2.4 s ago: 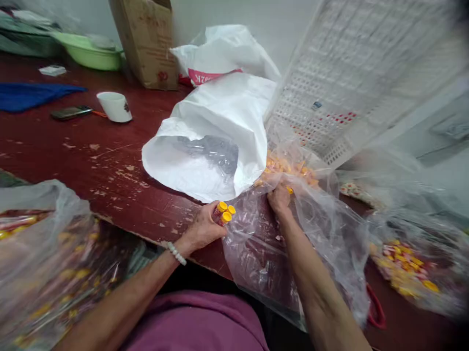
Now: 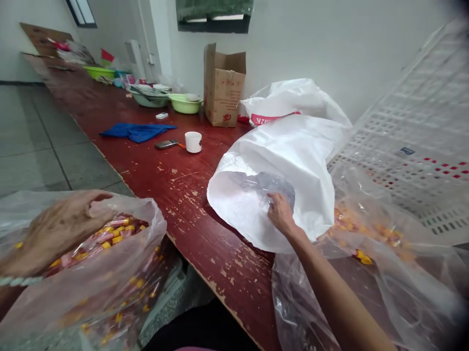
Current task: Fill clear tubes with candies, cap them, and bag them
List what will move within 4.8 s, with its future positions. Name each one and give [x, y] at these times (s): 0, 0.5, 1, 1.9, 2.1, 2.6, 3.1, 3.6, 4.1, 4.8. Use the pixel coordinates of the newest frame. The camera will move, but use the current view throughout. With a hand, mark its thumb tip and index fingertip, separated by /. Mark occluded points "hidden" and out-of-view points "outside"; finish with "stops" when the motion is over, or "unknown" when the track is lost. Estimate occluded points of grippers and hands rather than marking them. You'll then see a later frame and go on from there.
bunch of clear tubes: hidden hidden [255, 201] [242, 205] [241, 207] [243, 222] [250, 245] [260, 245] [274, 267] [288, 273]
left hand: [122, 206]/[121, 196] [248, 189]/[253, 182] [249, 194]/[252, 184] [248, 213]/[241, 200] [248, 215]/[241, 202] [250, 242]/[252, 226] [254, 227]/[255, 228] [264, 237]/[267, 236] [290, 264]/[279, 227] [305, 287]/[298, 261]
right hand: [272, 206]/[266, 195] [271, 200]/[267, 193] [262, 212]/[261, 209] [247, 213]/[246, 208] [248, 214]/[246, 206] [257, 222]/[252, 209] [251, 255]/[239, 241] [256, 272]/[243, 258] [315, 276]/[319, 255] [363, 262]/[353, 259]

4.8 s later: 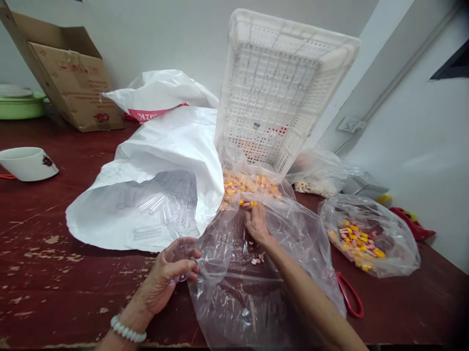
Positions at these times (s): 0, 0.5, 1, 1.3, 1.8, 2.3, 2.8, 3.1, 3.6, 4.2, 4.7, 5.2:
bunch of clear tubes: [183, 260] [186, 257] [188, 256] [187, 259] [190, 264] [198, 268] [189, 265] [199, 268] [203, 272] [190, 269] [207, 272] [190, 266]
yellow cap with pink stem: hidden hidden hidden hidden hidden [216, 259] [201, 255] [212, 259] [217, 264] [203, 255] [221, 270] [201, 258]
yellow cap with pink stem: hidden hidden hidden hidden hidden hidden [245, 252] [246, 241] [212, 269] [193, 263] [212, 279] [193, 265]
yellow cap with pink stem: hidden hidden hidden hidden hidden hidden hidden hidden hidden [252, 228] [214, 259] [190, 254]
left hand: [197, 262]/[195, 242] [200, 261]/[199, 245] [202, 263]/[200, 248] [202, 267]/[197, 250] [207, 276]/[203, 254] [208, 283]/[212, 263] [204, 280]/[200, 259] [211, 283]/[211, 262] [212, 289]/[215, 271] [203, 283]/[203, 260] [213, 294]/[218, 277] [200, 282]/[201, 262]

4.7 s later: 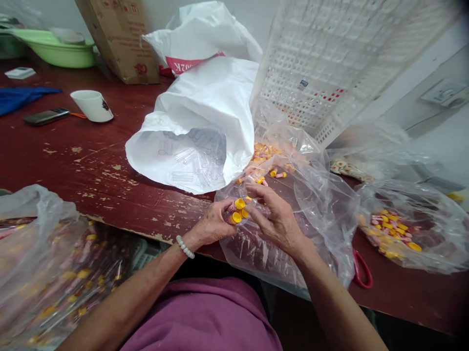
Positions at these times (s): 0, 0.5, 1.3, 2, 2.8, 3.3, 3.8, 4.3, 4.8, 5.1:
bunch of clear tubes: [232, 212] [218, 205] [231, 212] [189, 214] hidden hidden hidden hidden hidden hidden
yellow cap with pink stem: [245, 213] [227, 201] hidden hidden hidden hidden hidden hidden hidden hidden
yellow cap with pink stem: [236, 217] [221, 205] hidden hidden hidden hidden hidden hidden hidden hidden
yellow cap with pink stem: [240, 204] [219, 196] hidden hidden hidden hidden hidden hidden hidden hidden
left hand: [236, 227]/[242, 217] [225, 218]/[227, 205] [232, 226]/[236, 217] [206, 230]/[204, 223] unknown
right hand: [253, 205]/[247, 194] [270, 197]/[268, 193] [247, 211]/[237, 196] [187, 241]/[182, 204] [194, 167]/[187, 165] [211, 156]/[201, 158] [202, 160]/[196, 161] [209, 164]/[207, 156] [216, 170]/[213, 162] [216, 174]/[209, 172]

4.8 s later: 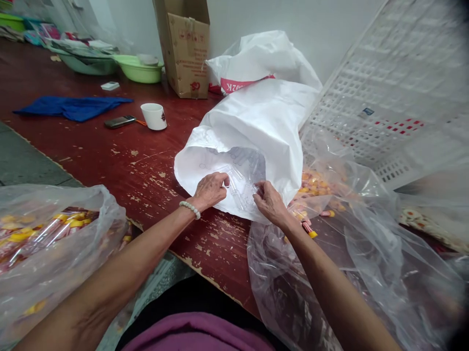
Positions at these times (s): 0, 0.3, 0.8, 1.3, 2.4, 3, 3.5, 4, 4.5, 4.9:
bunch of clear tubes: hidden hidden hidden [222, 193] [235, 209] [257, 234] [257, 244] [250, 237] [264, 246] [257, 242]
yellow cap with pink stem: hidden hidden hidden hidden hidden [310, 236] [278, 241] [264, 232] [279, 240] [271, 233]
yellow cap with pink stem: hidden hidden hidden hidden hidden hidden hidden hidden [298, 242] [263, 242]
left hand: [219, 188]/[228, 185] [228, 180]/[237, 178] [226, 185]/[229, 181] [209, 191]/[222, 187] [245, 217]/[240, 197] [265, 254]/[271, 229] [264, 267]/[274, 248] [260, 259]/[261, 237] [275, 273]/[277, 250] [265, 264]/[269, 241]
right hand: [257, 196]/[254, 187] [255, 201]/[247, 196] [240, 205]/[235, 198] [237, 193]/[237, 187] [260, 213]/[265, 195] [318, 242]/[311, 228] [283, 260]/[277, 248] [308, 218]/[304, 212] [298, 251]/[302, 241] [273, 265]/[274, 245]

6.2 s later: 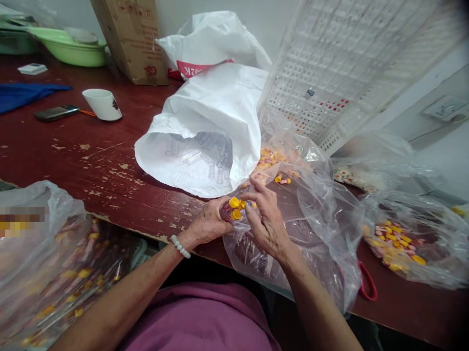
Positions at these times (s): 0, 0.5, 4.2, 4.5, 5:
bunch of clear tubes: [231, 210] [210, 205] hidden hidden hidden
yellow cap with pink stem: [241, 205] [220, 198] hidden hidden hidden
yellow cap with pink stem: [236, 214] [215, 205] hidden hidden hidden
yellow cap with pink stem: [234, 202] [210, 198] hidden hidden hidden
left hand: [231, 225]/[237, 213] [217, 219]/[219, 206] [189, 146]/[183, 149] [191, 153]/[188, 152] [191, 159]/[191, 155]
right hand: [242, 211]/[234, 200] [266, 192]/[265, 189] [186, 158]/[181, 157] [188, 155]/[188, 150] [191, 153]/[196, 150]

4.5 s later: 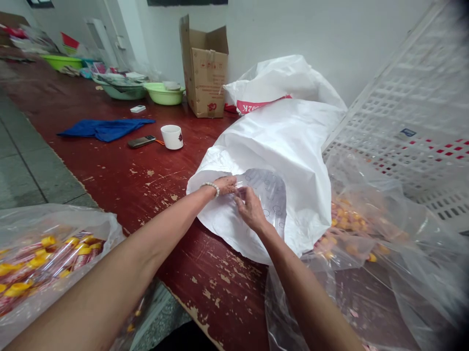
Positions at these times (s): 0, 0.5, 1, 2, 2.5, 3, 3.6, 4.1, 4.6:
bunch of clear tubes: [237, 189] [239, 205] [248, 236] [278, 303] [286, 310] [275, 292] [305, 328] [303, 333] [273, 296]
yellow cap with pink stem: hidden [318, 290] [318, 290] [351, 324] [311, 322] [287, 285] [324, 332] [318, 337] [287, 290]
yellow cap with pink stem: hidden hidden hidden hidden hidden hidden outside [314, 333] [275, 282]
left hand: [238, 192]/[235, 190] [241, 209]/[240, 200] [256, 245]/[252, 219] [291, 336]/[294, 302] [294, 345]/[304, 319] [289, 326]/[286, 291] outside/[321, 337] outside/[315, 344] [286, 324]/[285, 303]
right hand: [236, 198]/[236, 191] [243, 202]/[247, 194] [257, 265]/[262, 231] [366, 338]/[366, 322] outside/[323, 339] unknown

